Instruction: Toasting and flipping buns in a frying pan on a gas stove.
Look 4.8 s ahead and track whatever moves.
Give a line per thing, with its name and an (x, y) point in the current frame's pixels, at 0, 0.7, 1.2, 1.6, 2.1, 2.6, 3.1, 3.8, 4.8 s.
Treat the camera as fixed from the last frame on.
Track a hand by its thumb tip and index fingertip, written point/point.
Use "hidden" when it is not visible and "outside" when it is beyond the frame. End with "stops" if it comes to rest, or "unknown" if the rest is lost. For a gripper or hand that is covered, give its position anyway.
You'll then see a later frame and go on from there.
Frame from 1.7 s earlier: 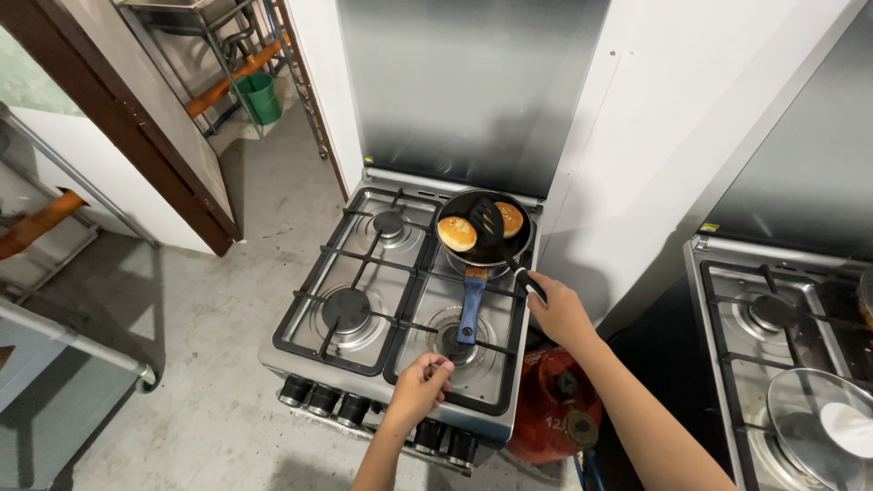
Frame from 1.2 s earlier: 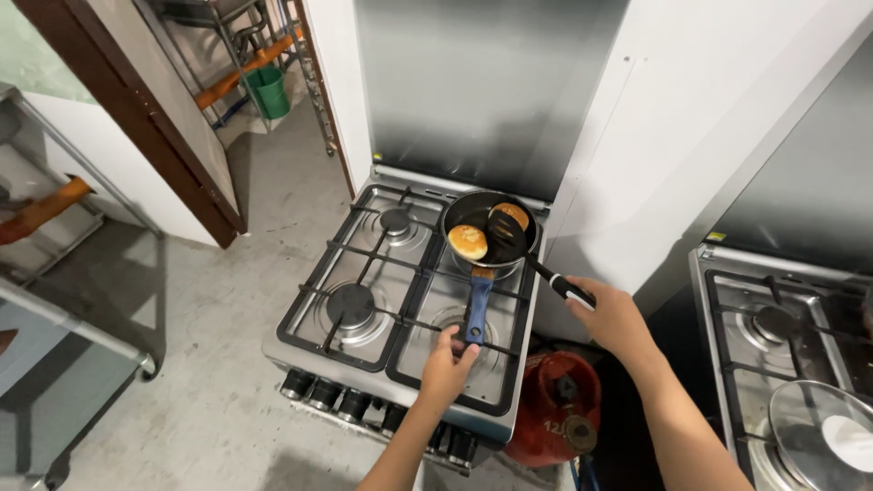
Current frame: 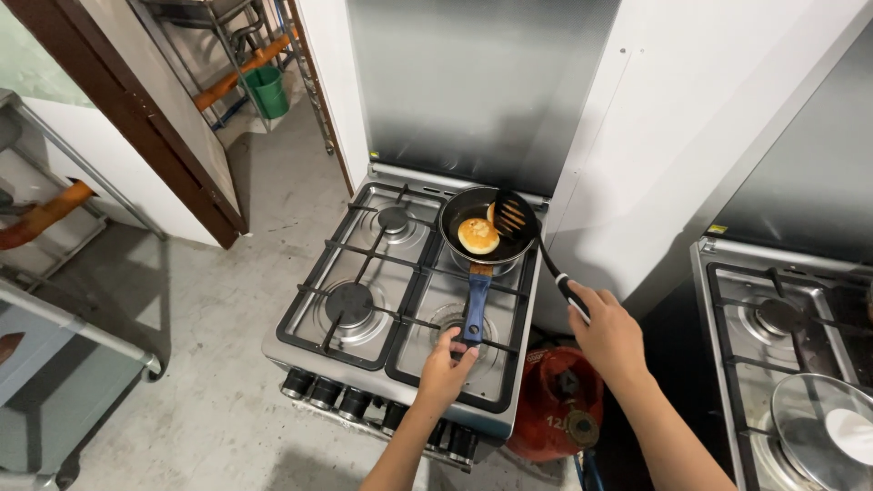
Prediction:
black slotted spatula: (543, 251) (530, 255) (527, 255) (527, 255) (517, 256) (525, 247) (539, 248) (530, 252) (543, 240)
right hand: (570, 308)/(572, 280) (558, 311)/(559, 285) (551, 302)/(557, 278) (551, 306)/(557, 282) (545, 301)/(545, 276) (557, 296)/(558, 271) (568, 298)/(567, 272) (555, 318)/(557, 290) (566, 305)/(570, 273)

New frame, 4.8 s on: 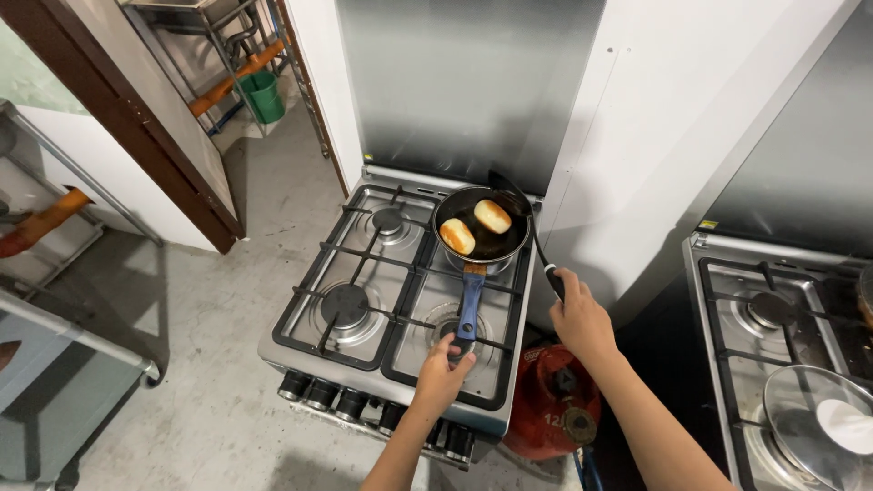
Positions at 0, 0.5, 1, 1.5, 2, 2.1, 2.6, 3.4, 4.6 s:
black slotted spatula: (536, 239) (530, 248) (530, 246) (528, 249) (510, 249) (514, 246) (531, 240) (528, 241) (524, 253)
left hand: (472, 356)/(451, 334) (472, 358)/(450, 336) (471, 357)/(450, 335) (469, 358)/(449, 334) (470, 360)/(449, 336) (469, 360)/(448, 337) (469, 360)/(448, 337) (470, 360)/(449, 336) (447, 370)/(431, 348)
right hand: (560, 303)/(563, 271) (563, 314)/(565, 280) (560, 311)/(562, 277) (559, 314)/(560, 281) (546, 313)/(535, 283) (547, 313)/(538, 282) (554, 308)/(555, 277) (553, 309)/(553, 277) (550, 321)/(551, 290)

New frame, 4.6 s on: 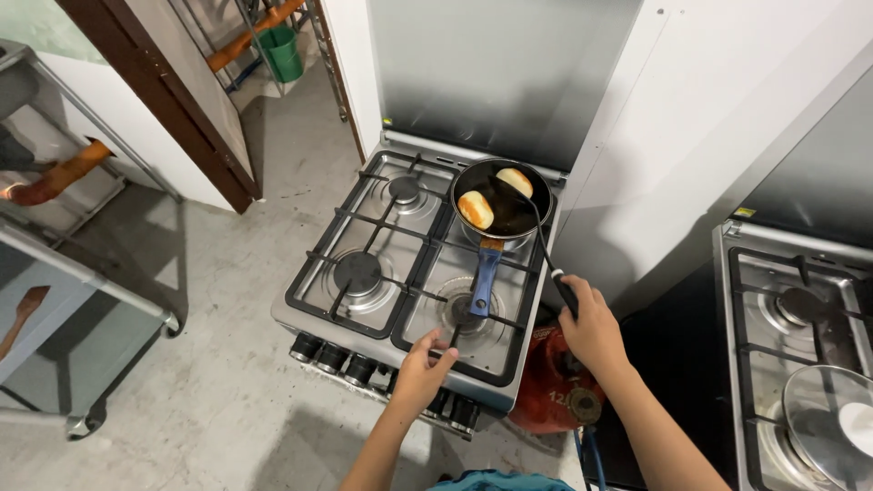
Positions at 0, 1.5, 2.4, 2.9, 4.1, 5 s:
black slotted spatula: (542, 237) (547, 240) (567, 239) (559, 214) (568, 240) (574, 254)
golden toasted bun: (513, 183) (495, 208) (517, 193) (521, 188) (531, 199) (526, 216)
right hand: (565, 308)/(567, 276) (571, 310)/(577, 278) (592, 301)/(596, 268) (584, 276)/(588, 241) (584, 317)/(593, 277) (605, 336)/(604, 290)

